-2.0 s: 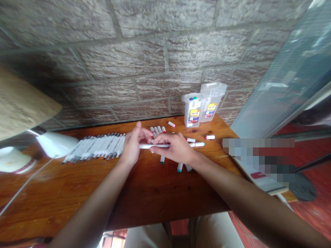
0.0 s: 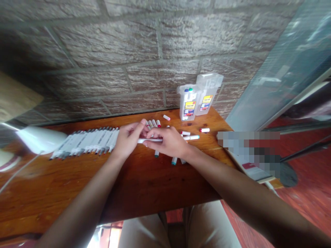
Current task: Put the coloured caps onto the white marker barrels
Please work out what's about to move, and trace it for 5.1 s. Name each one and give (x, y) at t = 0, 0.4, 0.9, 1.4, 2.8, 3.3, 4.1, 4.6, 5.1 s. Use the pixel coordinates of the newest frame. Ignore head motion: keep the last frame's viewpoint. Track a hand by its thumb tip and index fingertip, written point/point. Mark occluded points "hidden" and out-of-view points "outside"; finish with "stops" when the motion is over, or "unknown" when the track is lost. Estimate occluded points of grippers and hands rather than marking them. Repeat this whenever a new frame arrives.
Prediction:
white marker with green caps: (149, 141) (148, 140) (148, 141) (150, 142) (143, 131) (148, 136) (156, 137) (153, 137) (153, 137)
left hand: (146, 122)/(148, 131) (145, 121)/(148, 131) (145, 121)/(148, 131) (150, 126)/(149, 137) (136, 117)/(145, 132) (150, 126)/(150, 137) (152, 130)/(149, 144) (148, 127)/(151, 136) (148, 126)/(150, 135)
right hand: (145, 143)/(147, 140) (145, 143)/(147, 140) (145, 143)/(147, 141) (144, 145)/(148, 143) (149, 129)/(154, 138) (150, 128)/(155, 137) (156, 114)/(154, 129) (154, 119)/(152, 132) (152, 120)/(152, 134)

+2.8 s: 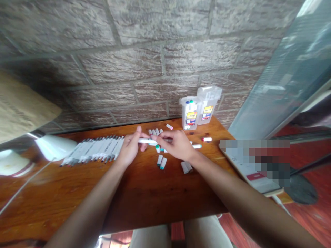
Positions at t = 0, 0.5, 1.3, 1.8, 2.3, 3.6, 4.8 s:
white marker with green caps: (147, 141) (152, 146) (159, 147) (157, 147) (156, 146) (154, 147) (152, 147)
left hand: (141, 128)/(149, 142) (153, 137)/(154, 147) (156, 140)/(152, 153) (152, 137)/(154, 146) (152, 136)/(154, 145) (151, 136)/(154, 142) (152, 134)/(152, 141)
right hand: (153, 139)/(157, 147) (153, 138)/(158, 146) (159, 126)/(158, 139) (157, 129)/(156, 141) (156, 131)/(155, 143) (154, 136)/(157, 148) (152, 139)/(157, 150)

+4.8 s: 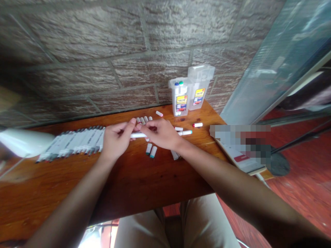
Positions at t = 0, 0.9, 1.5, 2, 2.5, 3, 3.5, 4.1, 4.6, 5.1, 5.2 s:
white marker with green caps: (138, 135) (137, 136) (138, 139) (136, 205) (136, 205) (94, 232) (125, 192) (132, 129) (136, 131) (138, 125) (138, 125)
left hand: (136, 121)/(139, 129) (136, 121)/(139, 130) (141, 125)/(140, 134) (147, 129)/(147, 140) (135, 122)/(144, 135) (129, 120)/(141, 133) (111, 115)/(130, 130) (111, 111)/(133, 117) (129, 121)/(137, 123) (135, 128)/(141, 123) (135, 129)/(141, 123)
right hand: (137, 126)/(145, 138) (136, 128)/(146, 140) (138, 132)/(143, 140) (140, 145)/(139, 147) (139, 141)/(149, 148) (110, 213)/(107, 208) (135, 184)/(139, 179) (124, 137)/(131, 142) (126, 142)/(133, 146) (131, 138)/(136, 135) (131, 138)/(137, 135)

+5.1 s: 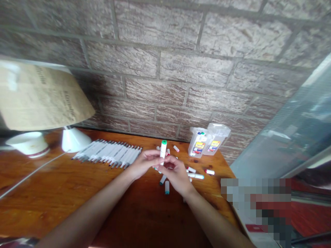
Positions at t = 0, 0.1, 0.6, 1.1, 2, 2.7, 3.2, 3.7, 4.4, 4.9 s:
white marker with green caps: (162, 156) (162, 156) (162, 153) (163, 155) (169, 155) (168, 157) (168, 155) (166, 156) (171, 154) (201, 139)
left hand: (164, 161)/(167, 156) (164, 162)/(167, 157) (164, 157)/(167, 151) (166, 160)/(166, 155) (166, 162)/(168, 160) (166, 162)/(167, 162) (164, 159)/(168, 155) (164, 161)/(164, 161) (163, 162)/(163, 162) (164, 157)/(165, 155)
right hand: (156, 167)/(159, 165) (156, 167)/(160, 165) (156, 163)/(161, 159) (160, 163)/(162, 160) (167, 157)/(167, 155) (166, 157)/(165, 157) (168, 157)/(166, 155) (165, 158)/(165, 154) (164, 159)/(163, 154) (203, 140)/(204, 138)

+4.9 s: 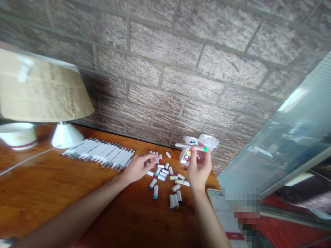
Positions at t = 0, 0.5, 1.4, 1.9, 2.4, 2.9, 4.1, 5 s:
white marker with green caps: (192, 147) (203, 144) (191, 139) (188, 144) stops
white marker barrel with grey tip: hidden hidden hidden hidden hidden (127, 160) (144, 180) (144, 179)
left hand: (156, 161)/(157, 159) (157, 163)/(158, 163) (158, 164)/(160, 165) (156, 163)/(158, 164) (149, 157)/(149, 156) (134, 150)/(125, 157) (148, 169)/(143, 175) (150, 169)/(143, 175)
right hand: (194, 148)/(195, 146) (207, 147)/(213, 141) (195, 139)/(193, 136) (192, 138)/(187, 135) (169, 154)/(171, 167) (155, 160)/(163, 171) (146, 184)/(145, 181) (151, 175)/(151, 175)

